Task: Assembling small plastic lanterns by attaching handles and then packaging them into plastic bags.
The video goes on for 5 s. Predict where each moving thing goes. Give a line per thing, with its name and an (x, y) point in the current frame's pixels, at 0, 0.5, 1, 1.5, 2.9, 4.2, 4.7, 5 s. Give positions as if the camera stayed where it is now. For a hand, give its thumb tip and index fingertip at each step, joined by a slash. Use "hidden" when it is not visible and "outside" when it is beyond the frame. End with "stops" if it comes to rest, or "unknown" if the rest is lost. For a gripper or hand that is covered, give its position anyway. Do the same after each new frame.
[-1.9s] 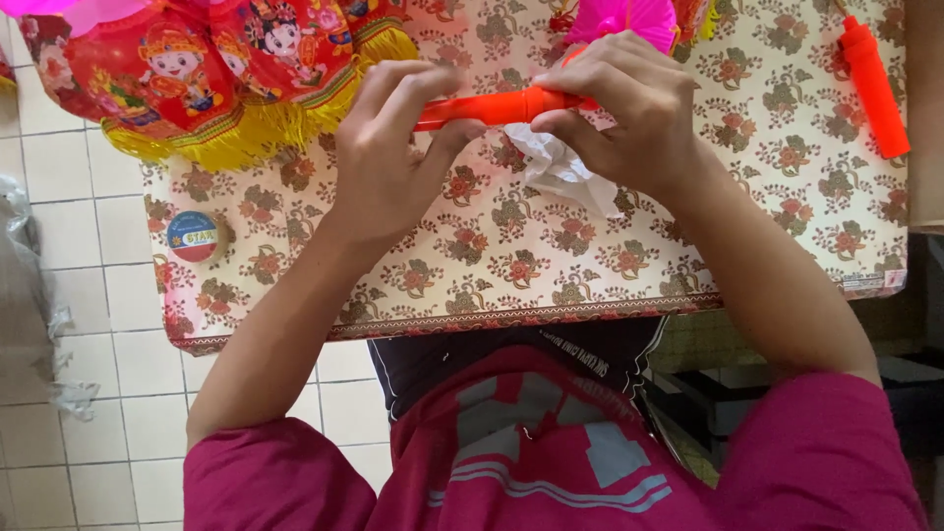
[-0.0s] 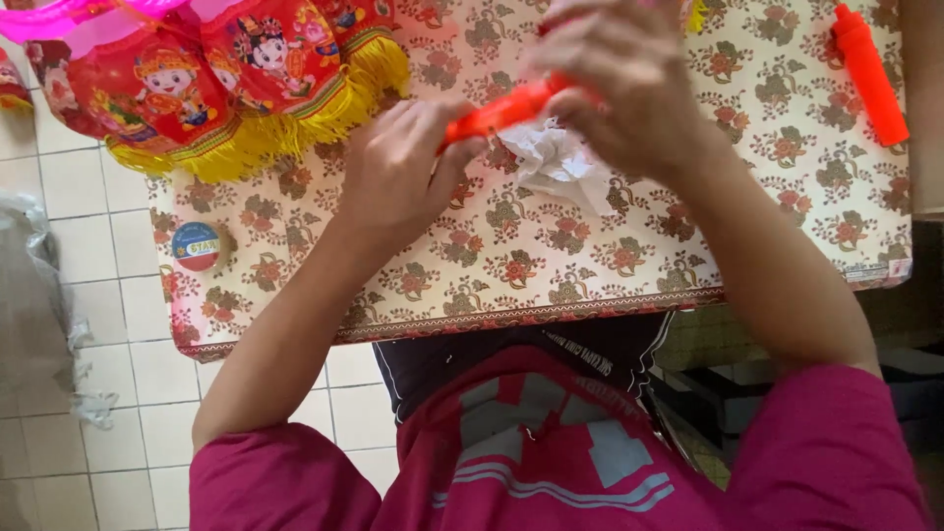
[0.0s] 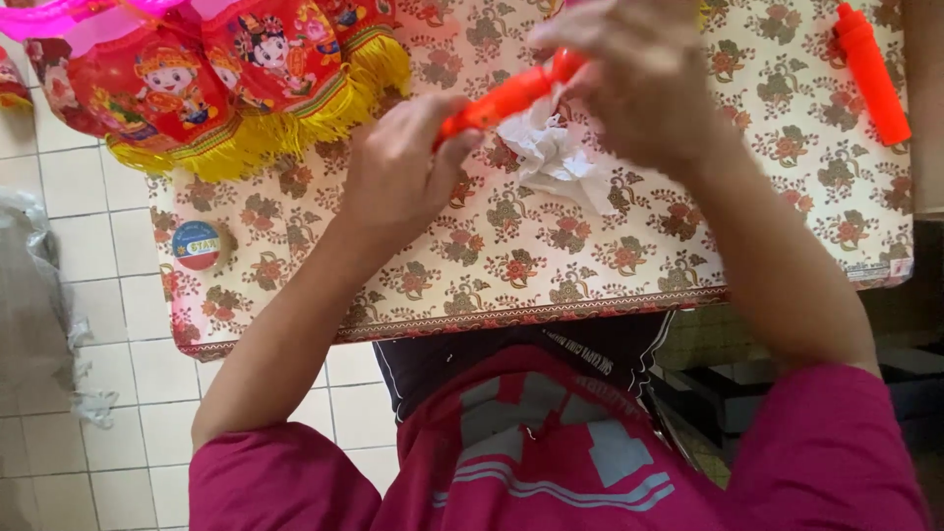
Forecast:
red lantern with pink roof and yellow tassel: (638, 13) (638, 13) (595, 11) (531, 44) (544, 41) (627, 8) (608, 19) outside
orange plastic lantern handle: (499, 103) (468, 93) (438, 77) (408, 70) (423, 92) (435, 111) (471, 136) (461, 136)
left hand: (468, 121)/(468, 109) (458, 107)/(468, 76) (442, 100)/(433, 71) (415, 84)/(442, 64) (415, 88)/(462, 68) (459, 123)/(431, 98) (484, 127)/(484, 119) (483, 127)/(484, 112)
right hand: (571, 46)/(542, 44) (692, 17)/outside (624, 4)/outside (607, 37)/outside (628, 28)/outside (595, 56)/outside (603, 14)/(607, 15) (486, 142)/(511, 127)

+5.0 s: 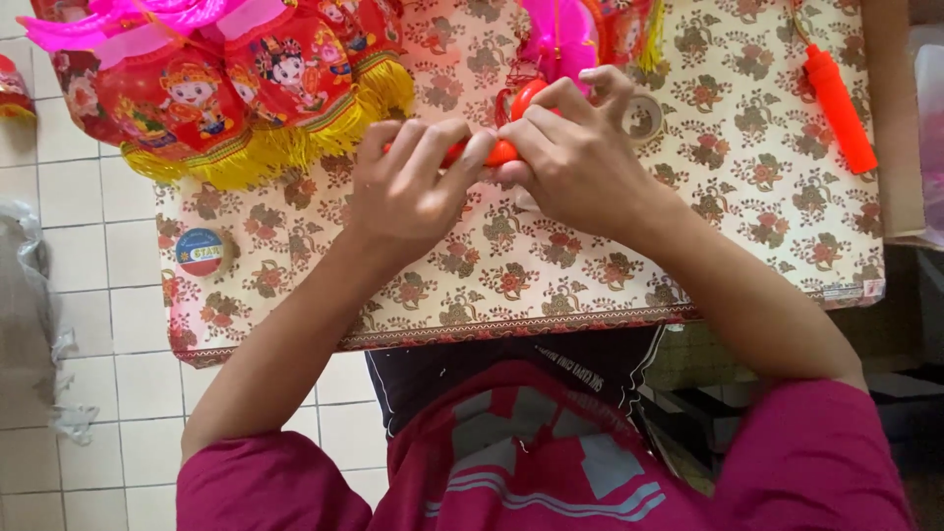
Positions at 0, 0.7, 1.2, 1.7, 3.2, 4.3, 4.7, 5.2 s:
orange plastic lantern handle: (465, 152) (474, 158) (478, 169) (485, 177) (481, 161) (443, 142) (444, 125) (471, 156)
blue AA battery: hidden hidden hidden hidden hidden hidden (641, 78) (655, 107)
left hand: (487, 143)/(487, 130) (467, 150)/(487, 140) (474, 159)/(496, 123) (478, 154)/(494, 163) (491, 160)/(503, 153) (483, 148)/(483, 151) (456, 138)/(444, 114) (490, 168)/(471, 134)
right hand: (488, 158)/(511, 146) (479, 165)/(514, 135) (482, 189)/(508, 133) (501, 131)/(513, 152) (657, 90)/(659, 92) (518, 145)/(489, 159) (625, 63)/(628, 71) (669, 100)/(668, 95)

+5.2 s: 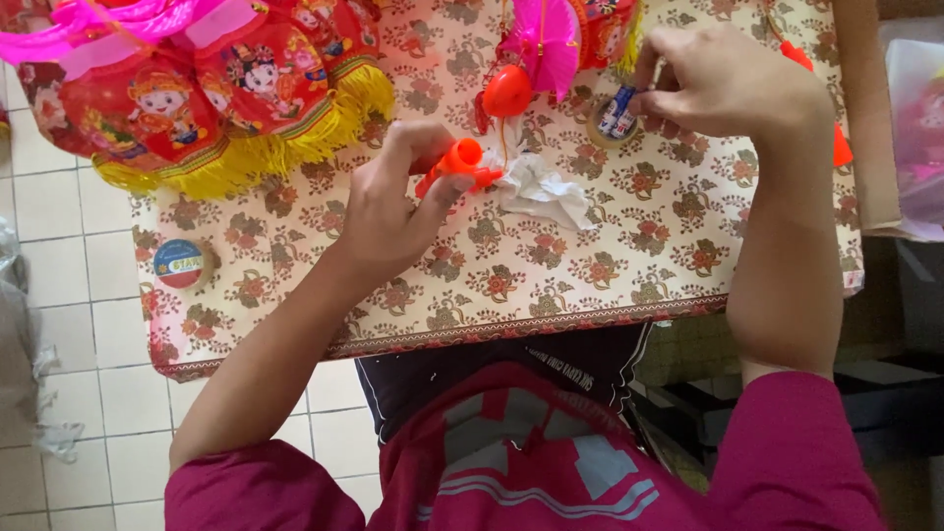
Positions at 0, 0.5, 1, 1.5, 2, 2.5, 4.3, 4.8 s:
red lantern with pink roof and yellow tassel: (578, 32) (578, 32) (578, 32) (578, 32) (578, 32) (578, 32) (576, 45) (486, 151)
orange plastic lantern handle: (450, 165) (427, 156) (457, 164) (441, 203) (461, 174) (459, 166) (440, 152) (395, 142)
left hand: (470, 177)/(449, 143) (455, 161)/(453, 137) (473, 172)/(476, 136) (448, 182)/(467, 193) (453, 164)/(458, 183) (459, 163)/(458, 159) (468, 174)/(450, 175) (485, 206)/(415, 85)
right hand: (646, 103)/(645, 98) (472, 205)/(474, 154) (481, 157)/(489, 146) (477, 200)/(479, 194) (486, 177)/(489, 154) (478, 177)/(484, 148) (578, 78)/(592, 14) (538, 144)/(495, 112)

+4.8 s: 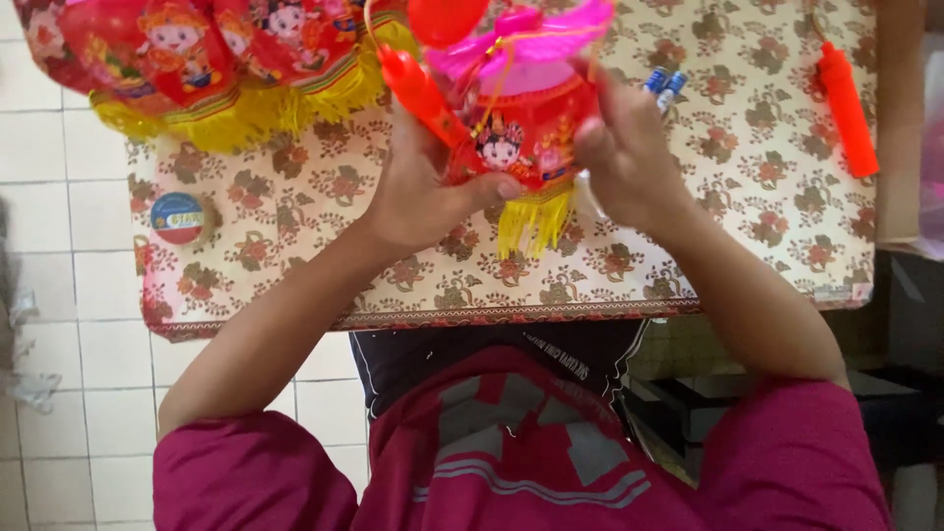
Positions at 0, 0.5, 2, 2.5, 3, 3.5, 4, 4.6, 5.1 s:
red lantern with pink roof and yellow tassel: (524, 125) (492, 95) (514, 123) (525, 119) (505, 116) (518, 130) (521, 124) (500, 88) (494, 107)
orange plastic lantern handle: (428, 106) (394, 67) (422, 112) (422, 95) (407, 95) (435, 98) (426, 97) (418, 86) (423, 103)
crumpled white tissue: (587, 189) (572, 168) (571, 125) (609, 97) (579, 106) (589, 150) (574, 127) (535, 149) (575, 123)
left hand: (517, 184)/(454, 46) (446, 126)/(436, 49) (517, 180)/(466, 104) (477, 161)/(464, 69) (466, 131)/(425, 94) (490, 173)/(474, 74) (487, 138)/(464, 71) (447, 101)/(451, 69) (449, 134)/(450, 47)
right hand: (585, 122)/(531, 85) (561, 190)/(536, 176) (594, 105)/(577, 100) (625, 116)/(623, 89) (552, 155)/(524, 105) (561, 140)/(576, 125) (576, 146)/(586, 104) (551, 147)/(553, 133) (568, 144)/(587, 142)

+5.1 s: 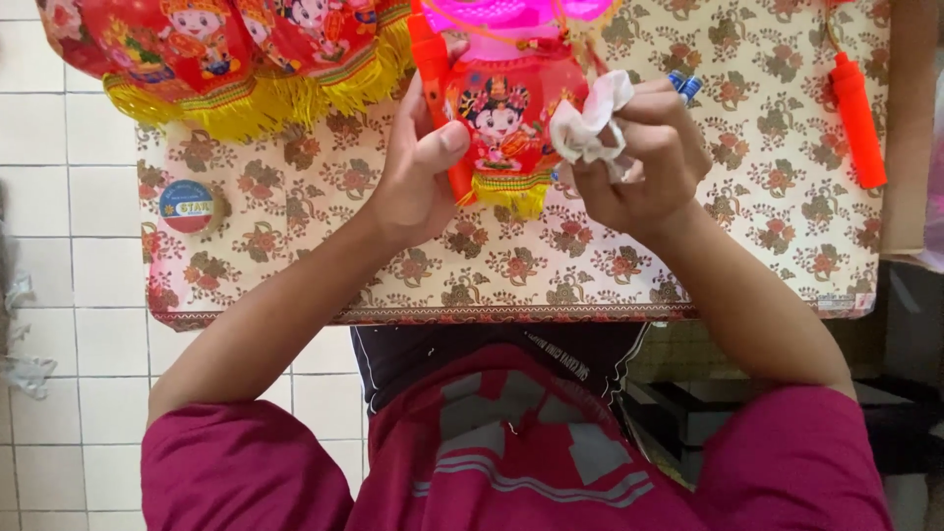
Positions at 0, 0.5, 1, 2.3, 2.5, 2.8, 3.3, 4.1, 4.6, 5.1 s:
red lantern with pink roof and yellow tassel: (512, 106) (538, 111) (538, 94) (528, 125) (519, 112) (516, 113) (531, 123) (516, 100) (525, 123) (512, 122)
orange plastic lantern handle: (440, 100) (458, 125) (456, 115) (452, 125) (439, 117) (432, 120) (460, 124) (444, 111) (452, 131) (439, 119)
crumpled white tissue: (593, 125) (549, 161) (546, 160) (549, 154) (527, 184) (542, 152) (587, 128) (562, 126) (570, 134) (582, 112)
left hand: (465, 132)/(467, 45) (507, 142)/(499, 70) (489, 133)/(493, 56) (489, 130)/(513, 80) (473, 115)/(495, 67) (480, 131)/(492, 59) (471, 122)/(492, 64) (443, 93)/(494, 62) (517, 160)/(504, 95) (467, 104)/(476, 107)
right hand: (585, 146)/(604, 145) (543, 180)/(559, 159) (564, 160)/(574, 120) (572, 171)/(569, 155) (523, 180)/(519, 185) (595, 150)/(565, 134) (606, 112)/(609, 100) (597, 125)/(580, 127) (599, 112)/(595, 100) (598, 111)/(591, 109)

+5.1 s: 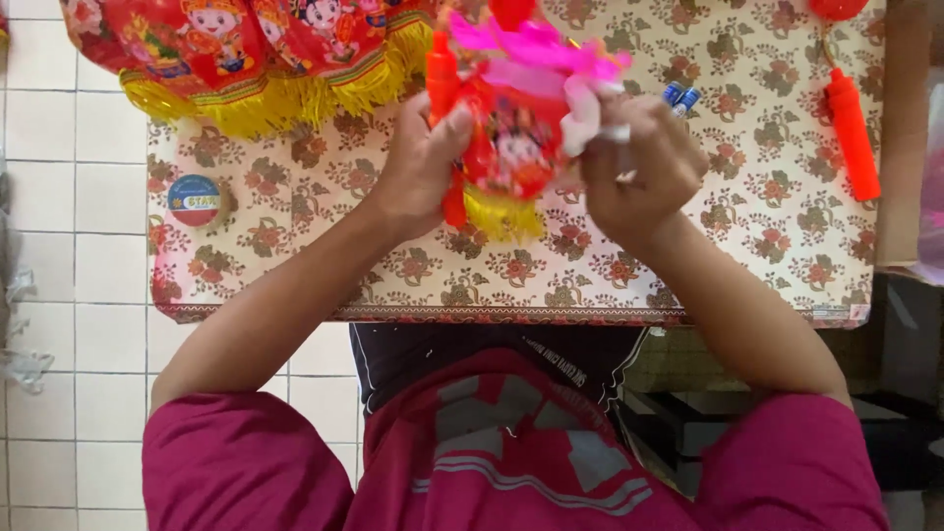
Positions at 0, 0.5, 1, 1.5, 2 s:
red lantern with pink roof and yellow tassel: (516, 125) (502, 97) (536, 110) (546, 105) (546, 113)
orange plastic lantern handle: (445, 121) (432, 105) (467, 127) (490, 133) (474, 134)
left hand: (473, 106)/(482, 111) (484, 114)/(459, 62) (524, 157)/(506, 99) (543, 152)/(517, 146) (499, 126)/(500, 131)
right hand: (599, 116)/(593, 115) (588, 90)/(586, 100) (556, 164)/(567, 140) (554, 145)/(611, 53) (603, 147)/(592, 79)

